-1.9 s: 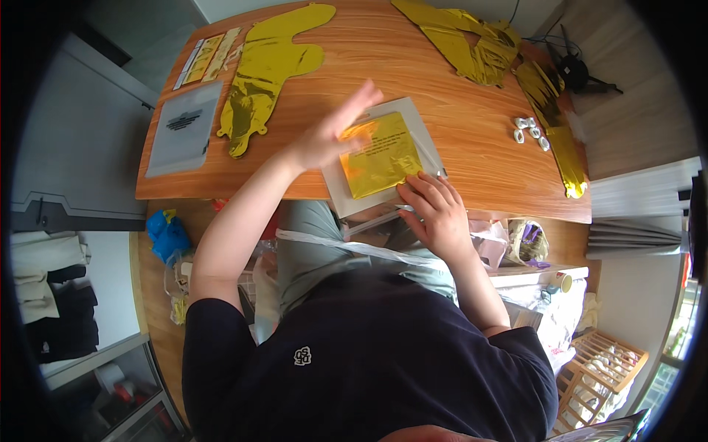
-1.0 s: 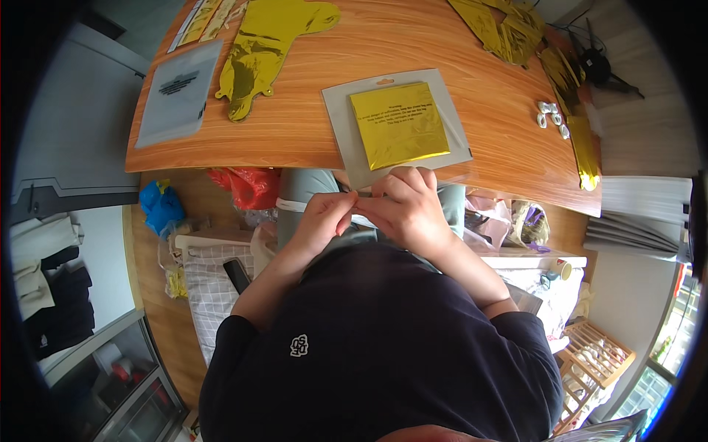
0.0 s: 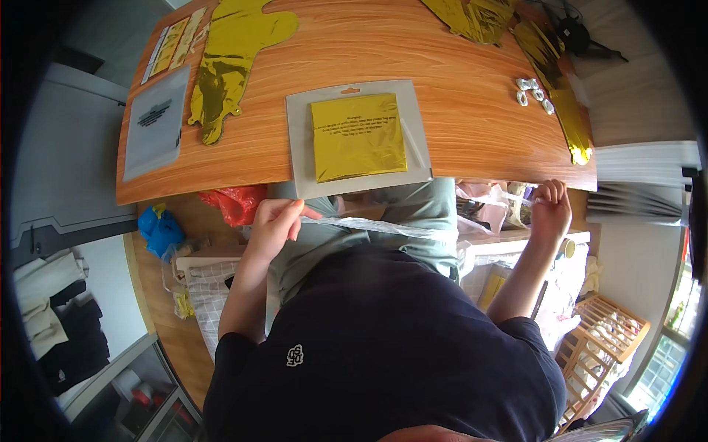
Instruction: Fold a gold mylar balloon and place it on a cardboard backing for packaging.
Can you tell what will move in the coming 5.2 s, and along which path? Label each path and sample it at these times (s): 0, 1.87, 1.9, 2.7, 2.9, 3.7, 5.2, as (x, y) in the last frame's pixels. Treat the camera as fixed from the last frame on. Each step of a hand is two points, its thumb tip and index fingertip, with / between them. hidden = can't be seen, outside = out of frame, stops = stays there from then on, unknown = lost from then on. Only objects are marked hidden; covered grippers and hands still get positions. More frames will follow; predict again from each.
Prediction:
packaged gold balloon with cardboard backing: (357, 137) (358, 153) (357, 155) (360, 173) (399, 200) (550, 314) hidden
left hand: (298, 198)/(311, 220) (308, 202)/(305, 182) (307, 203)/(304, 182) (362, 217)/(372, 198) (319, 196)/(348, 176) (387, 239)/(405, 235) (412, 270)/(425, 241)
right hand: (562, 182)/(559, 191) (428, 192)/(435, 182) (427, 194)/(434, 182) (410, 244)/(412, 245) (429, 271)/(431, 274) (556, 325)/(561, 323) (484, 254)/(471, 254)

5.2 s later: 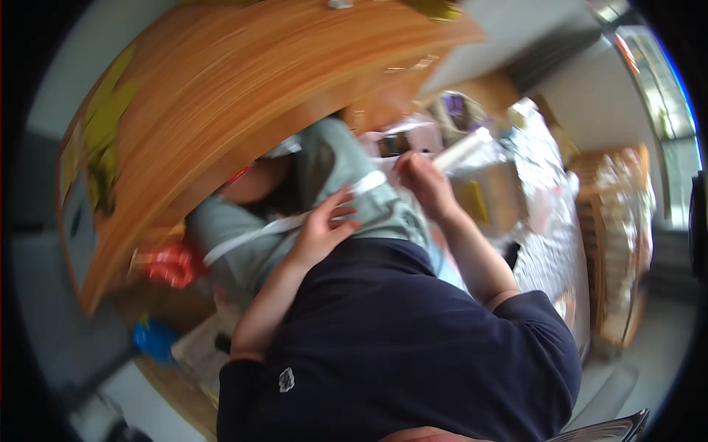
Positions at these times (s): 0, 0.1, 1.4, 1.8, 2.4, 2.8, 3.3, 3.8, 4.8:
burger in white paper wrapper: (285, 147) (285, 147) (285, 147) (285, 147) (285, 147) (295, 157) (312, 174) (243, 216) (219, 193)
left hand: (352, 223)/(349, 188) (346, 221)/(343, 193) (186, 269)/(180, 271) (196, 274)/(183, 274) (202, 266)/(176, 277) (238, 212)/(222, 199) (272, 206)/(276, 197) (266, 242)/(255, 198) (221, 218)/(212, 183)
right hand: (415, 161)/(404, 171) (362, 176)/(347, 193) (189, 255)/(185, 254) (197, 266)/(198, 262) (283, 168)/(285, 163) (293, 120)/(292, 120) (324, 187)/(319, 170) (286, 225)/(304, 219) (294, 226)/(279, 231)

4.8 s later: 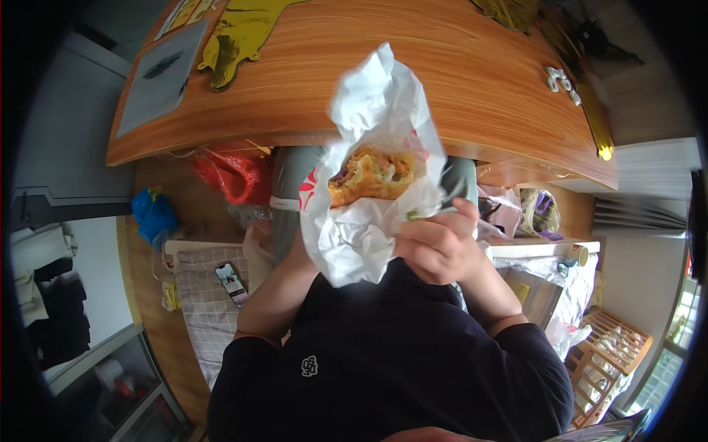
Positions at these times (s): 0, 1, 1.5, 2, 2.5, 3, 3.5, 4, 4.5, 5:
burger in white paper wrapper: (373, 177) (398, 183) (415, 177) (357, 195) (374, 208) (375, 240) (397, 299) (303, 354) (318, 376) (325, 356)
left hand: (351, 197)/(354, 151) (342, 209)/(335, 183) (330, 204)/(321, 185) (290, 187)/(295, 194) (310, 193)/(316, 175) (279, 233)/(304, 173) (204, 219)/(301, 132) (308, 348)/(311, 343) (267, 331)/(305, 334) (274, 342)/(316, 353)
right hand: (405, 246)/(396, 245) (385, 172)/(342, 165) (421, 168)/(401, 141) (380, 185)/(382, 166) (400, 183)/(374, 162) (366, 212)/(346, 183) (377, 241)/(364, 231) (501, 334)/(486, 361) (482, 350)/(449, 352) (487, 358)/(466, 351)

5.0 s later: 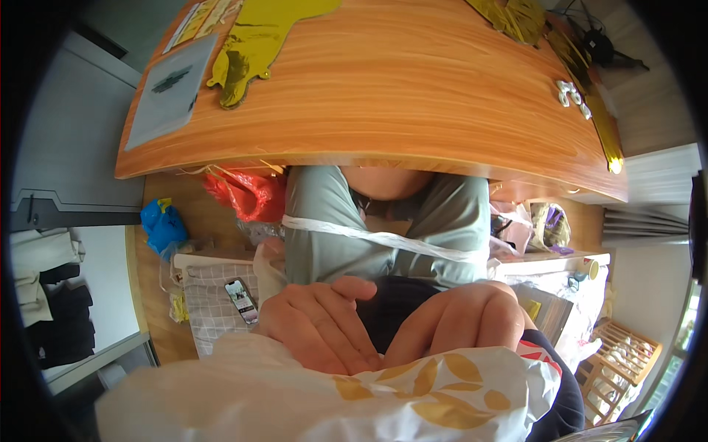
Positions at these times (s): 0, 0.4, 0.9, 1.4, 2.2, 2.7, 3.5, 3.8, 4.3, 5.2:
burger in white paper wrapper: (354, 398) (335, 390) (323, 369) (369, 331) (399, 291) (388, 313) (381, 236) (383, 224) (398, 230) (409, 220)
left hand: (291, 372)/(334, 383) (297, 353)/(336, 366) (366, 275)/(351, 298) (305, 253)/(297, 284) (367, 256)/(339, 256) (395, 263)/(367, 245) (380, 284)/(370, 228) (368, 268)/(350, 217) (399, 254)/(391, 220) (408, 198)/(418, 204)
right hand: (505, 389)/(485, 383) (503, 394)/(472, 376) (476, 382)/(450, 375) (446, 330)/(420, 306) (430, 263)/(411, 248) (430, 337)/(416, 279) (416, 263)/(406, 206) (406, 265)/(408, 198) (411, 254)/(418, 222) (401, 203)/(407, 198)

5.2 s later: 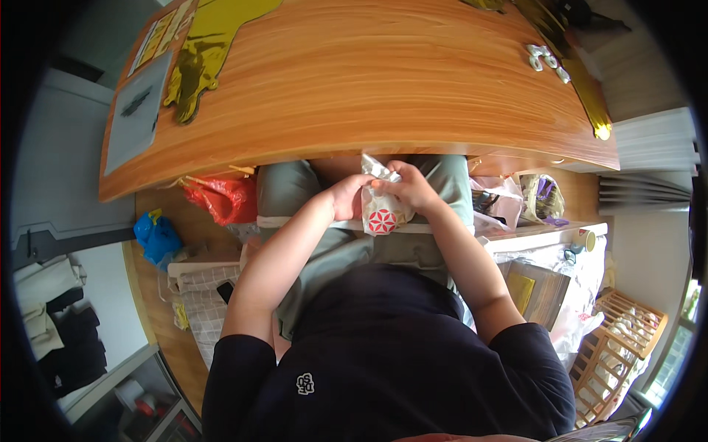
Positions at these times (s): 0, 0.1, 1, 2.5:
left hand: (379, 180)/(392, 185) (371, 174)/(387, 181) (334, 194)/(353, 200) outside
right hand: (373, 186)/(379, 180) (370, 178)/(372, 177) (376, 79)/(380, 67) (473, 1)/outside

